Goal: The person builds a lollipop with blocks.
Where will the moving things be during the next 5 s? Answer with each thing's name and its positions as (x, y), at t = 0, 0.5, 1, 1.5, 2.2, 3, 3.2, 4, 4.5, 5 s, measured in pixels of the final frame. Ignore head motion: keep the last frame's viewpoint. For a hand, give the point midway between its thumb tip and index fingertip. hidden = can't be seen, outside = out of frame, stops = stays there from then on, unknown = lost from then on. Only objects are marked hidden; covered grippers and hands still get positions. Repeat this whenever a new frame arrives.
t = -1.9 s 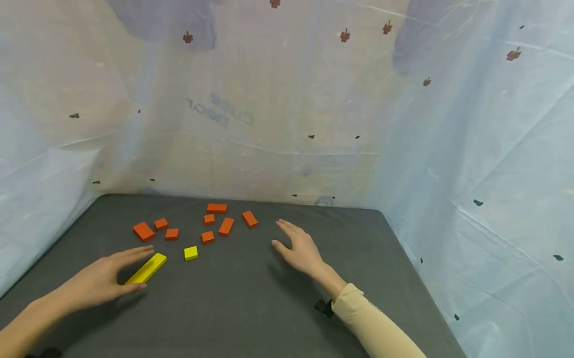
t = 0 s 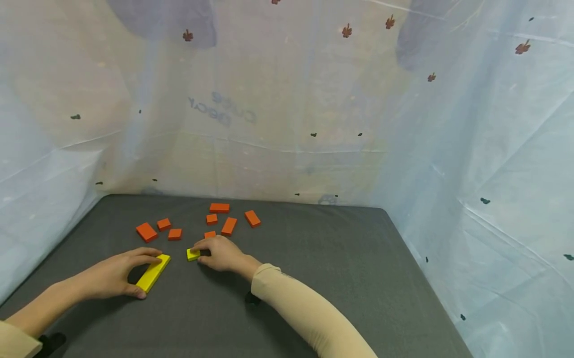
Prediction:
long yellow block: (153, 273) (154, 273) (165, 271) (195, 270) (249, 279) (259, 284) stops
small yellow square block: (193, 254) (193, 255) (199, 254) (228, 246) (261, 244) (267, 253) (264, 256) (261, 259) stops
left hand: (151, 281) (150, 281) (163, 277) (193, 275) (247, 286) (258, 292) stops
right hand: (188, 256) (188, 257) (195, 256) (224, 248) (258, 248) (263, 255) (261, 257) (258, 259) stops

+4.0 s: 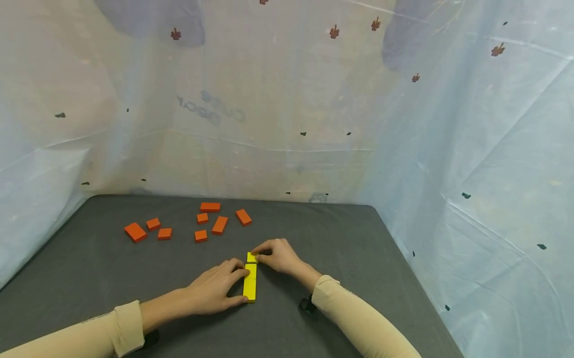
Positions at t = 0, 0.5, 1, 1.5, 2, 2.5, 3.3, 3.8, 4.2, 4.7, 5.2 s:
orange rectangular block: (220, 225) (220, 225) (220, 225) (220, 225) (220, 225) (220, 226) (221, 225) (223, 226) (236, 231) (250, 242) (253, 248)
left hand: (245, 289) (245, 289) (246, 289) (240, 275) (219, 233) (216, 227) (216, 228) (215, 229) (227, 232) (241, 244) (244, 251)
right hand: (249, 256) (247, 258) (247, 258) (249, 254) (247, 270) (245, 279) (245, 280) unknown

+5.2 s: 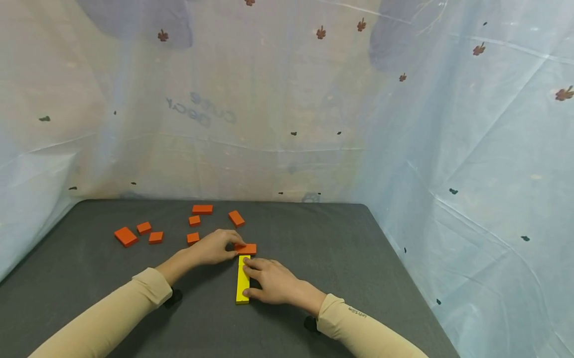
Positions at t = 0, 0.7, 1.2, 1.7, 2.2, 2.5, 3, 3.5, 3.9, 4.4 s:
small orange square block: (193, 238) (193, 238) (193, 238) (193, 238) (193, 239) (193, 238) (197, 238) (212, 233) (227, 235) (238, 239)
left hand: (237, 252) (237, 254) (235, 251) (197, 238) (188, 242) (190, 241) (194, 239) (210, 235) (225, 236) (236, 240)

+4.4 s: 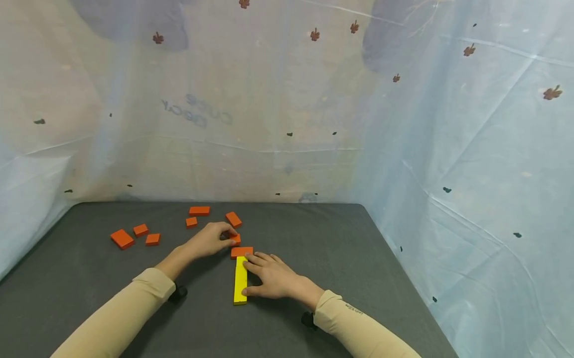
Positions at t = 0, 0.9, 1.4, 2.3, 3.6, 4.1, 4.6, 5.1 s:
small orange square block: (191, 222) (191, 222) (191, 222) hidden (194, 223) (210, 220) (225, 222) (243, 228)
left hand: (233, 241) (235, 244) (234, 243) (193, 217) (190, 223) (205, 222) (225, 225) (240, 231)

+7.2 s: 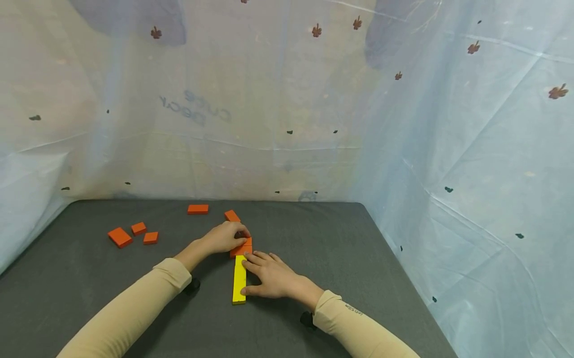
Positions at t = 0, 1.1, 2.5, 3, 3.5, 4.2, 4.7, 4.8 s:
orange rectangular block: (232, 218) (233, 217) (229, 220) (224, 231) (224, 238) stops
left hand: (244, 241) (228, 218) (226, 223) (221, 234) (222, 240) stops

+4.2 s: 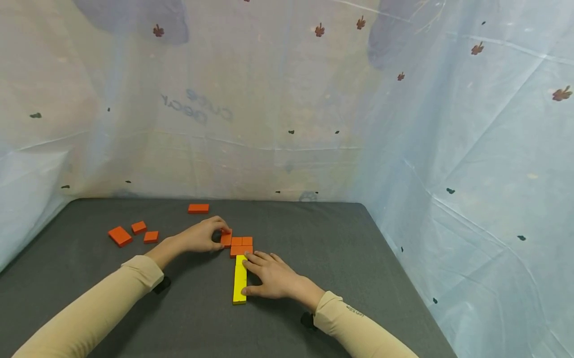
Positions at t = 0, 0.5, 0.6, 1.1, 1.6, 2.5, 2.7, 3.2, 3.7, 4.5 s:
orange rectangular block: (198, 208) (198, 208) (198, 208) (198, 208) (199, 208) (201, 210) (201, 210) (202, 211) (218, 211) (252, 223)
left hand: (223, 242) (223, 241) (222, 239) (204, 220) (195, 209) (202, 213) (201, 213) (201, 212) (217, 216) (250, 229)

